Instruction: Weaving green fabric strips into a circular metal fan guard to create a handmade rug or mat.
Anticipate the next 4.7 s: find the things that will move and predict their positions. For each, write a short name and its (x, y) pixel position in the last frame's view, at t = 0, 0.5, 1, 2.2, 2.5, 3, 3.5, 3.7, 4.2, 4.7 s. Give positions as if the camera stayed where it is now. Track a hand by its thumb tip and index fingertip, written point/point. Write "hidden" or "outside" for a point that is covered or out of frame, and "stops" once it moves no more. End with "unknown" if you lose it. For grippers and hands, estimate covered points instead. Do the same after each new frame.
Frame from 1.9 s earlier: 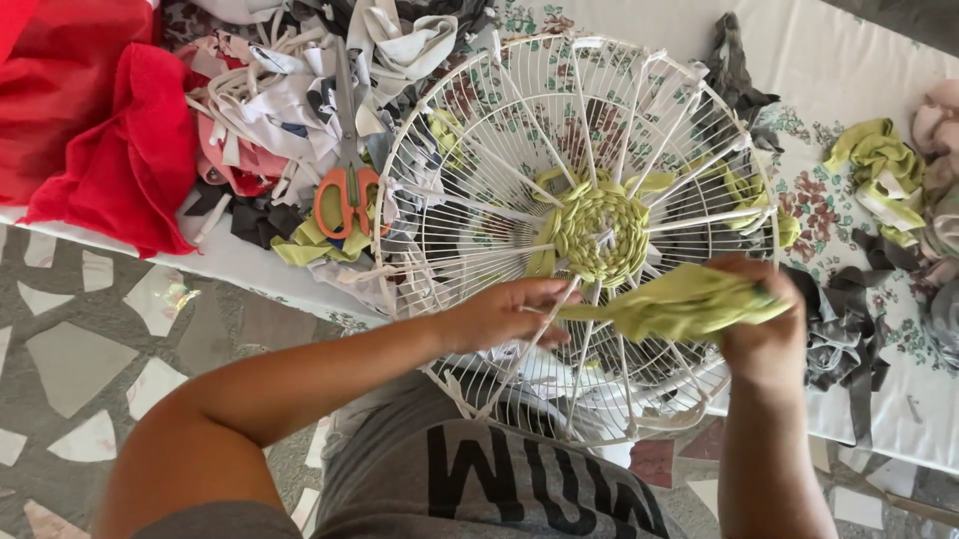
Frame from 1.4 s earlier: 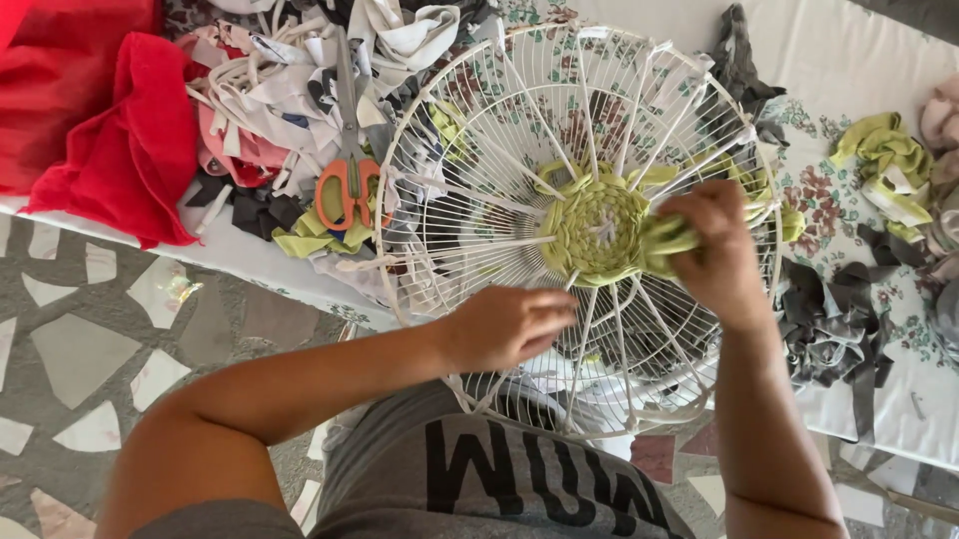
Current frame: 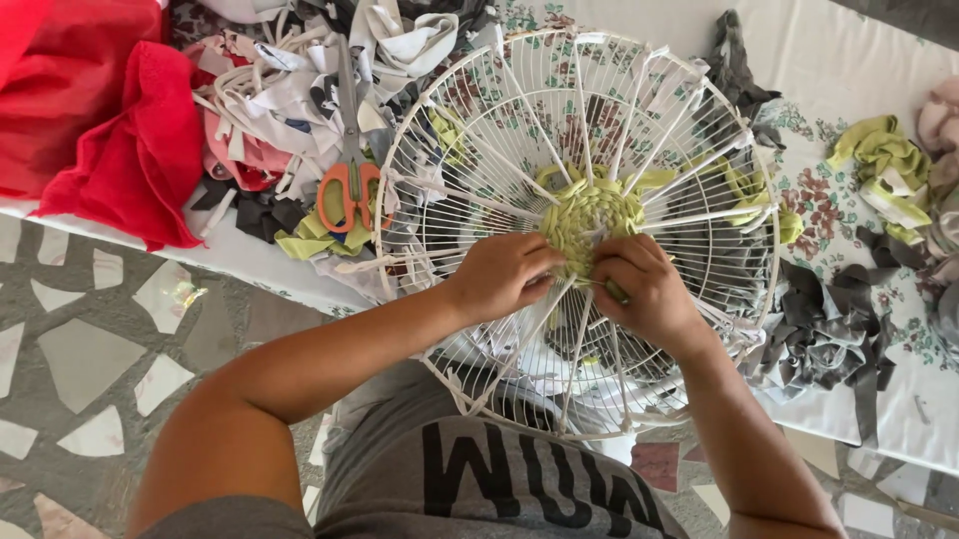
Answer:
green fabric strip bundle: (616, 287) (612, 299) (635, 298) (615, 337) (645, 331) (621, 328) (618, 338) (664, 331) (749, 271) (641, 318)
left hand: (549, 278)/(555, 264) (546, 281)/(553, 274) (545, 281)/(554, 272) (582, 304)/(594, 291) (638, 352)/(675, 319) (593, 328)/(590, 333) (587, 358)/(591, 350) (570, 379)/(557, 359) (580, 365)/(579, 353) (599, 272)/(589, 275)
right hand: (589, 283)/(598, 283) (584, 302)/(597, 283) (617, 299)/(618, 297) (608, 330)/(610, 313) (648, 317)/(625, 309) (645, 329)/(618, 301) (608, 348)/(606, 309) (667, 338)/(663, 321) (753, 264)/(729, 264) (655, 325)/(641, 291)

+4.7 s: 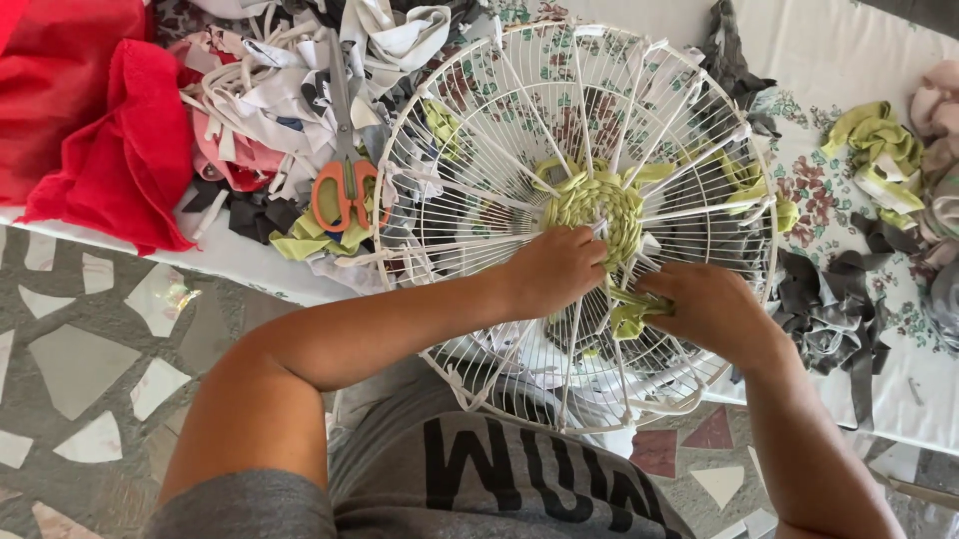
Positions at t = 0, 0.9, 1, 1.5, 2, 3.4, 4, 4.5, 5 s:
green fabric strip bundle: (635, 311) (648, 287) (638, 300) (643, 295) (648, 269) (708, 238) (690, 258) (712, 248) (672, 194)
left hand: (593, 266)/(583, 270) (589, 273)/(589, 269) (586, 273)/(586, 270) (668, 243)/(682, 246) (699, 243)/(692, 251) (585, 274)/(581, 269) (583, 284)/(576, 286) (583, 291)/(588, 272) (580, 298)/(587, 272)
right hand: (650, 318)/(635, 284) (650, 283)/(639, 278) (648, 311)/(635, 293) (664, 296)/(649, 281) (672, 265)/(697, 263) (705, 228)/(691, 232) (681, 283)/(666, 264) (701, 272)/(702, 264) (680, 189)/(690, 174)

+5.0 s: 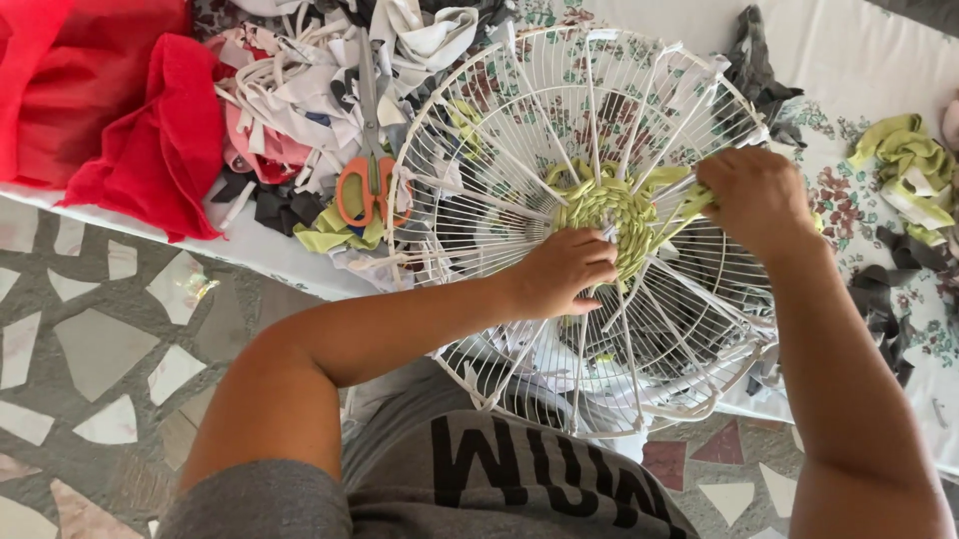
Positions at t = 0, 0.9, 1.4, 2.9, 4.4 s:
green fabric strip bundle: (695, 201) (731, 187) (729, 189) (674, 170) (729, 130)
left hand: (597, 301)/(606, 276) (738, 203)/(730, 164) (727, 194)/(754, 154) (680, 166)/(681, 136) (721, 163)/(733, 123)
right hand: (704, 196)/(715, 182) (709, 222)/(711, 140) (675, 241)/(666, 227) (657, 252)/(660, 244) (701, 157)/(719, 125)

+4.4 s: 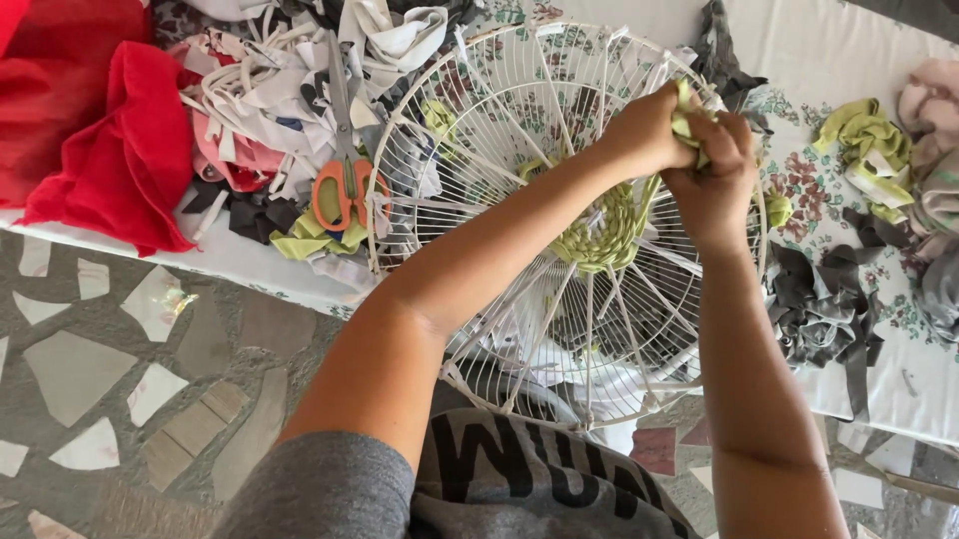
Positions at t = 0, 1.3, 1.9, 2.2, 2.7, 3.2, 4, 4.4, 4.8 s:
green fabric strip bundle: (689, 124) (650, 139) (618, 86) (637, 136) (626, 153) (574, 159) (629, 118) (596, 116) (580, 129)
left hand: (685, 157)/(693, 117) (635, 160)/(669, 106) (600, 45)/(628, 57) (658, 144)/(628, 138) (601, 161)/(609, 162) (571, 173)/(584, 160) (625, 94)/(626, 31) (568, 115)/(579, 102) (580, 154)/(597, 109)
right hand: (664, 152)/(679, 120) (652, 155)/(670, 129) (637, 192)/(628, 190) (637, 204)/(634, 197) (651, 172)/(650, 174) (660, 168)/(658, 163) (615, 132)/(625, 98) (596, 141)/(598, 101) (592, 154)/(585, 131)

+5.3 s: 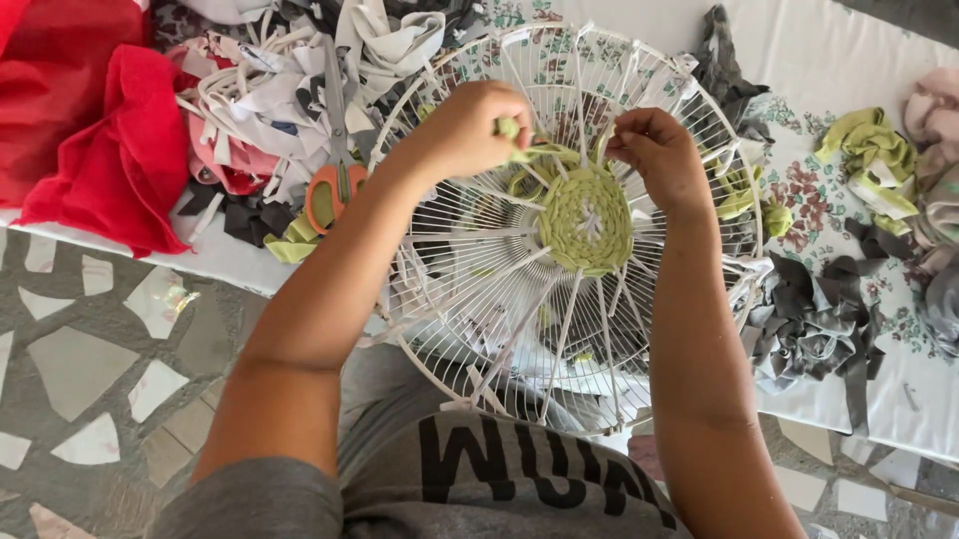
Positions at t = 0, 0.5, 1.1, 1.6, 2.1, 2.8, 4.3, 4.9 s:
green fabric strip bundle: (511, 135) (516, 120) (498, 173) (503, 170) (507, 166) (500, 294) (464, 279) (475, 289)
left hand: (508, 142)/(512, 150) (509, 120)/(531, 78) (511, 171)/(519, 109) (487, 137)/(461, 164) (498, 193)/(496, 177) (542, 236)/(497, 235) (469, 222)/(459, 211) (490, 238)/(479, 226)
right hand: (626, 135)/(620, 122) (598, 136)/(593, 123) (518, 180)/(507, 138) (523, 176)/(512, 162) (571, 149)/(553, 128) (621, 153)/(611, 143) (598, 174)/(594, 157) (563, 184)/(549, 168)

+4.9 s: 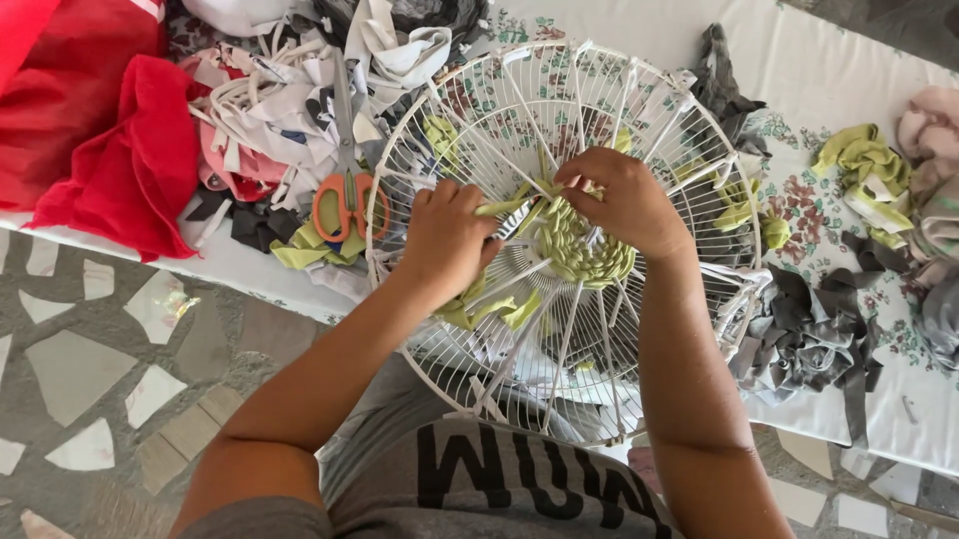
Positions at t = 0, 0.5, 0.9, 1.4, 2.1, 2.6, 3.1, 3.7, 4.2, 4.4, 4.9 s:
green fabric strip bundle: (479, 296) (493, 298) (476, 281) (483, 272) (490, 264) (494, 253) (504, 244) (507, 231) (502, 263) (502, 271) (501, 292)
left hand: (495, 246)/(485, 234) (490, 243)/(505, 232) (473, 298)/(470, 261) (460, 289)/(487, 289) (457, 238)/(486, 246) (490, 252)/(493, 244) (508, 260)/(525, 237) (501, 242)/(494, 228) (511, 216)/(492, 203) (505, 241)/(503, 246) (492, 254)/(517, 259)
right hand: (569, 195)/(556, 179) (533, 227)/(513, 212) (543, 215)/(527, 207) (583, 179)/(563, 167) (586, 207)/(566, 197) (576, 247)/(564, 240) (573, 248)/(565, 237) (531, 285)/(525, 276) (510, 275)/(518, 252) (509, 276)/(519, 255) (511, 273)/(532, 274)

